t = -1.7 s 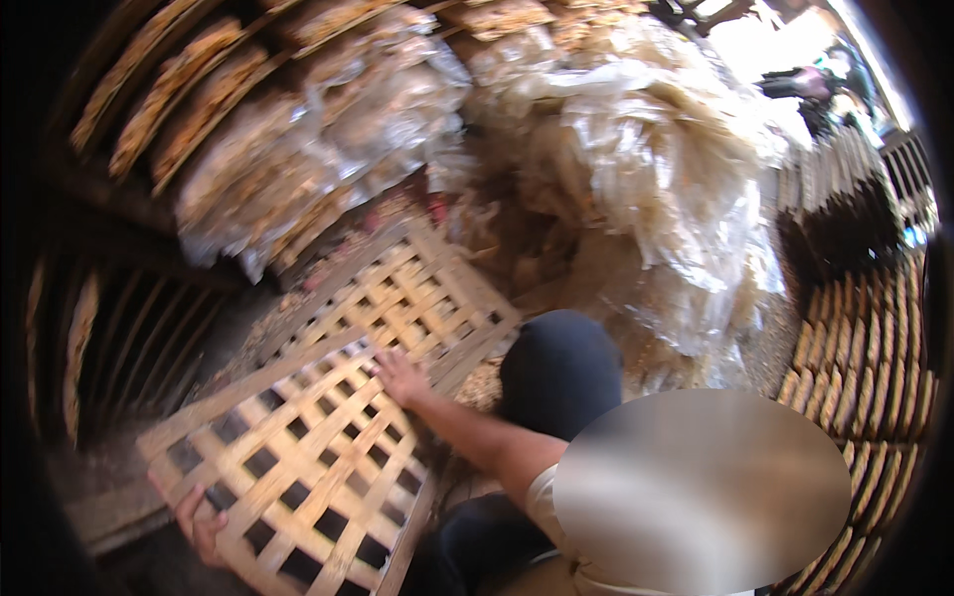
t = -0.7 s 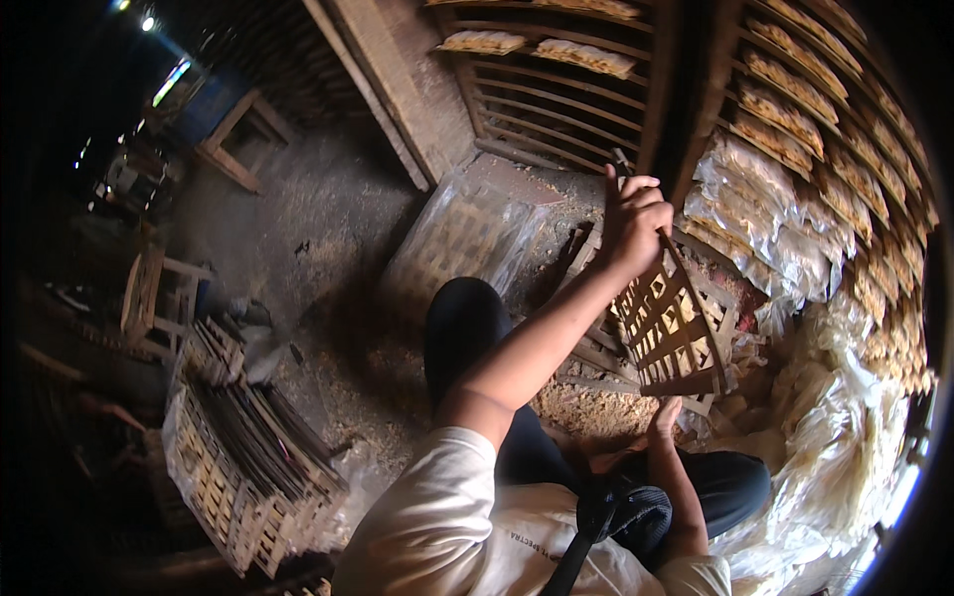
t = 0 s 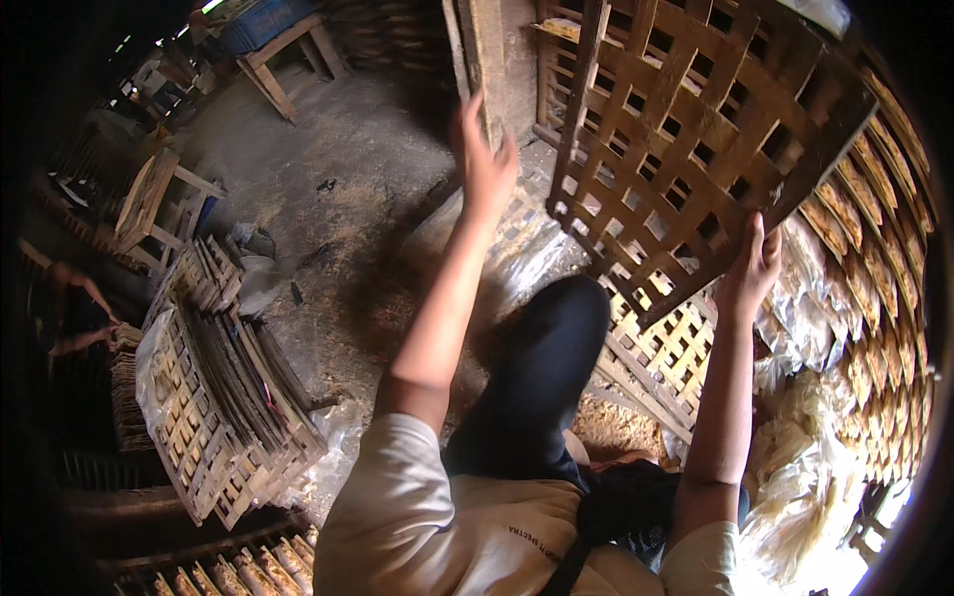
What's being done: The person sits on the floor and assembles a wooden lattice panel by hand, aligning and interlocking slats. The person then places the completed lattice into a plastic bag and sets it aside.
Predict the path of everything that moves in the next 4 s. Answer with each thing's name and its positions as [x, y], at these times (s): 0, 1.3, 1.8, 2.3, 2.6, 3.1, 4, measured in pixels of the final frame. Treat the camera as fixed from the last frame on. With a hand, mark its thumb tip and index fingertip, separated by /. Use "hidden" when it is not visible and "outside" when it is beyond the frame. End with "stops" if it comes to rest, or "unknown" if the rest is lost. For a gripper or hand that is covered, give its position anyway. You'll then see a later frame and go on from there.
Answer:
woven wooden lattice tray: [686, 142] [513, 249] [504, 220] stops
left hand: [515, 134]/[485, 102] [440, 316]/[454, 311] [438, 298]/[440, 296] [450, 283]/[448, 277] [662, 333]/[654, 341] [805, 510]/[785, 511] outside
right hand: [751, 219]/[742, 220] [577, 247]/[581, 260] [561, 247]/[559, 250] [656, 249]/[653, 242] [709, 383]/[708, 373] [728, 527]/[733, 526] [832, 517]/[838, 514]

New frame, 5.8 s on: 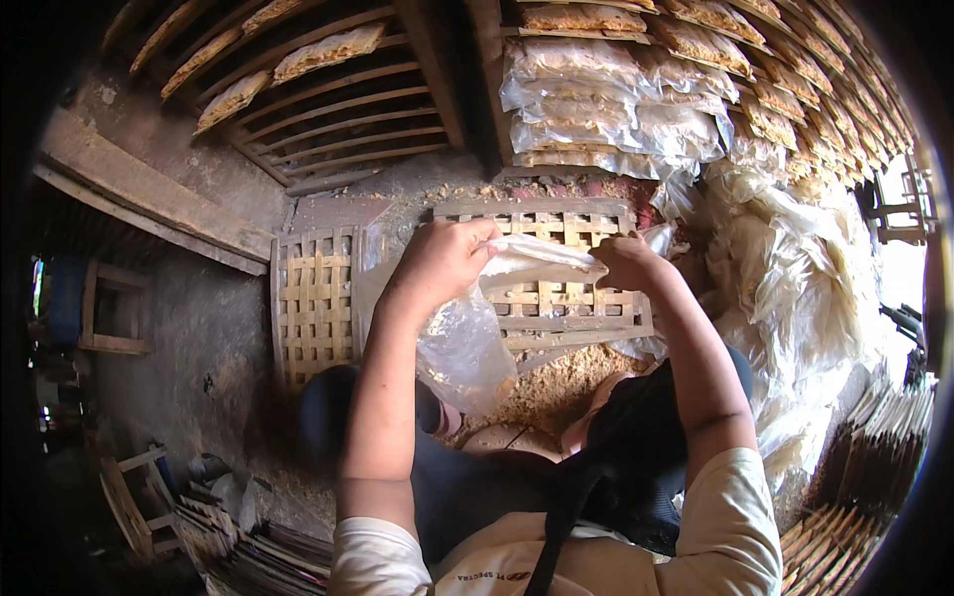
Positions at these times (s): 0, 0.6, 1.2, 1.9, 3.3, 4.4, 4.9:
clear plastic sheet: [477, 320] [455, 326] [485, 312] [560, 299] [574, 273] [527, 300] [515, 308]
left hand: [500, 245]/[496, 238] [489, 262]/[487, 262] [535, 274]/[538, 241] [566, 258]/[559, 239] [535, 219]/[529, 227] [548, 247]/[534, 246] [521, 243]/[515, 239]
right hand: [593, 285]/[588, 262] [548, 270]/[537, 240] [593, 250]/[586, 233] [566, 265]/[566, 241] [625, 263]/[615, 245] [622, 274]/[606, 247] [605, 271]/[592, 247]

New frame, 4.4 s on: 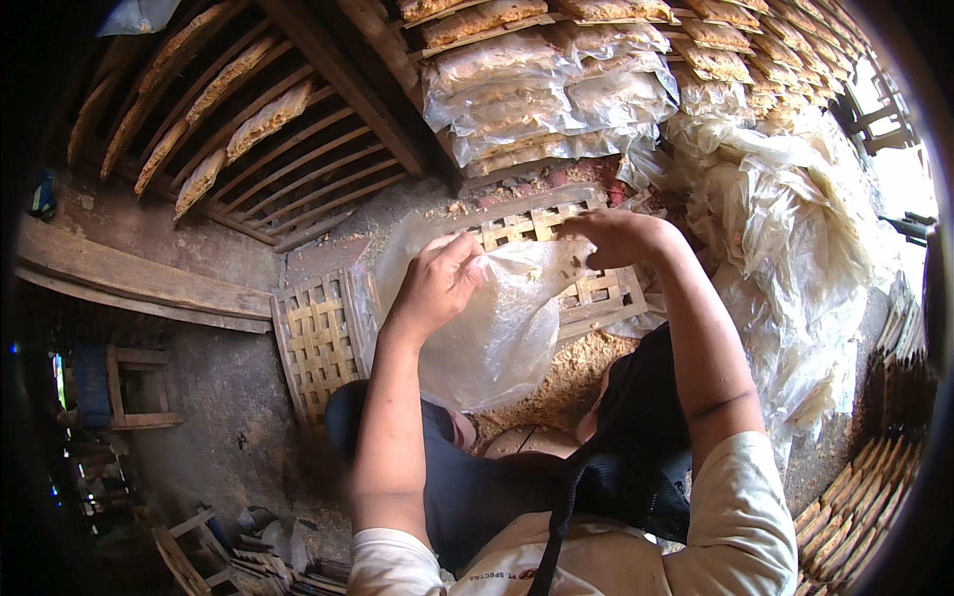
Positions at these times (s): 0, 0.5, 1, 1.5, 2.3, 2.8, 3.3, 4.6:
clear plastic sheet: [484, 316] [475, 325] [461, 328] [444, 315] [468, 328] [475, 338] [472, 327] [535, 306]
left hand: [486, 263]/[473, 265] [460, 266]/[454, 263] [444, 271]/[439, 273] [397, 273]/[395, 275] [470, 278]/[466, 277] [475, 275]/[468, 276] [445, 274]/[441, 272] [489, 280]/[486, 280]
right hand: [581, 268]/[562, 245] [562, 269]/[547, 248] [524, 276]/[508, 259] [521, 263]/[522, 257] [524, 282]/[498, 254] [509, 277]/[495, 261] [543, 252]/[536, 244] [537, 256]/[519, 236]

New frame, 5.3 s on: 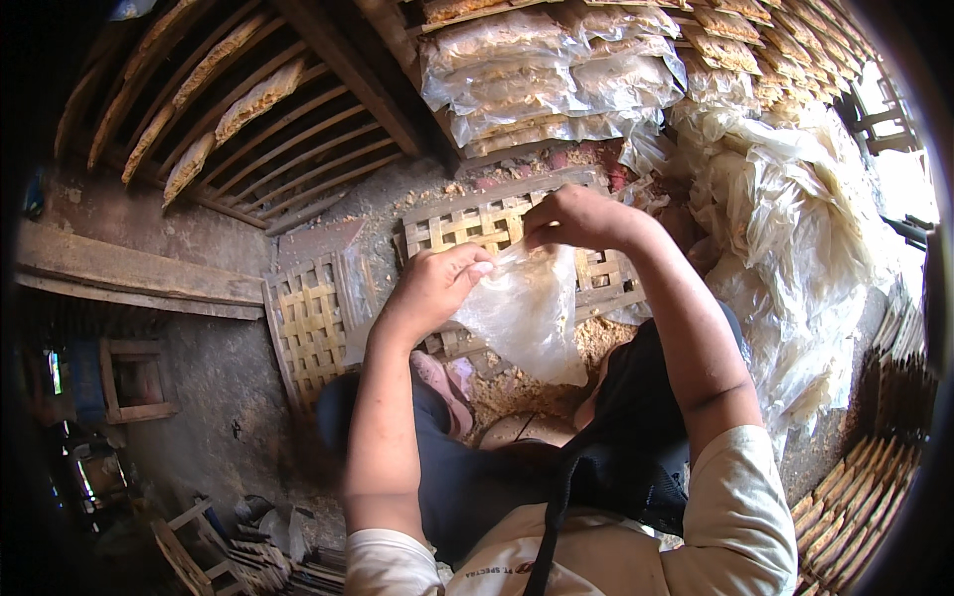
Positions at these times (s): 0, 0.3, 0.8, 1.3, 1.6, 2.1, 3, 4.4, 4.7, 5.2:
clear plastic sheet: [525, 305] [530, 290] [524, 279] [525, 279] [507, 275] [498, 270] [421, 249] [499, 280] [483, 248] [467, 257]
left hand: [486, 268]/[486, 264] [485, 276]/[476, 245] [499, 253]/[500, 248] [487, 244]/[487, 245] [471, 229]/[466, 236] [420, 220]/[418, 223] [315, 231]/[297, 218] [432, 223]/[433, 214] [374, 221]/[379, 217] [286, 238]/[297, 231]
right hand: [540, 240]/[537, 241] [547, 233]/[539, 224] [515, 232]/[494, 195] [502, 256]/[503, 237] [526, 266]/[534, 262] [553, 263]/[555, 256] [550, 199]/[547, 192] [487, 249]/[498, 237] [537, 234]/[541, 214] [552, 229]/[538, 206]

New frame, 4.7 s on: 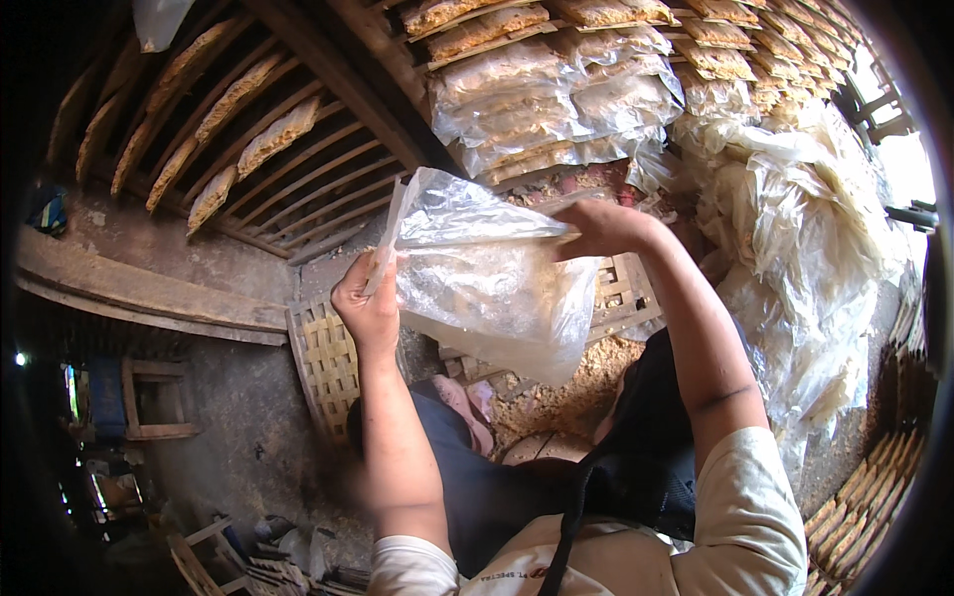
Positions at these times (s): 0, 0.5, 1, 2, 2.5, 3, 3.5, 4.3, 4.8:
clear plastic sheet: [492, 276] [483, 283] [404, 307] [245, 394] [291, 398] [308, 380] [318, 379] [339, 375] [312, 384]
left hand: [390, 255]/[394, 251] [311, 271]/[320, 265] [265, 310]/[265, 302] [255, 526]/[250, 519] [382, 474]/[380, 470] [398, 461]/[402, 456] [395, 457]/[390, 451] [408, 454]/[401, 451] [405, 465]/[397, 465]
right hand: [543, 259]/[546, 240] [557, 254]/[543, 232] [607, 217]/[600, 220] [271, 290]/[256, 297] [342, 290]/[333, 298] [358, 278]/[351, 278] [391, 331]/[388, 325] [426, 296]/[421, 292] [374, 304]/[387, 306]

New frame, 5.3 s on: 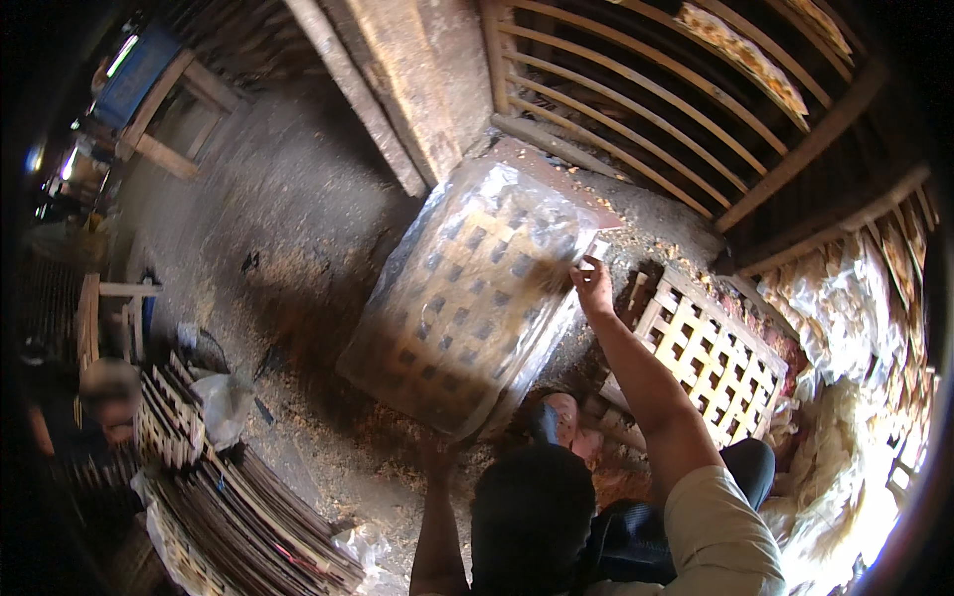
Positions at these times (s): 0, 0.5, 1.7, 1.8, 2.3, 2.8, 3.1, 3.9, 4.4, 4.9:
woven wooden lattice tray: [704, 362] [715, 378] [841, 532] [839, 528] [863, 501] [859, 501] [855, 493] [847, 454] hidden [881, 505]
left hand: [452, 441]/[432, 422] [445, 441]/[434, 429] [779, 485]/[794, 393] [775, 475]/[784, 391] [796, 436]/[805, 389] [789, 442]/[794, 411] [787, 436]/[788, 408] [786, 404]/[786, 378] [796, 410]/[794, 388] [792, 409]/[791, 393]
right hand: [571, 269]/[579, 261] [626, 408]/[635, 381] [822, 441]/[841, 420] [821, 439]/[841, 417] [840, 419]/[846, 402] [828, 416]/[850, 397] [820, 412]/[827, 386] [788, 380]/[795, 371] [735, 402]/[740, 395] [741, 390]/[739, 382]

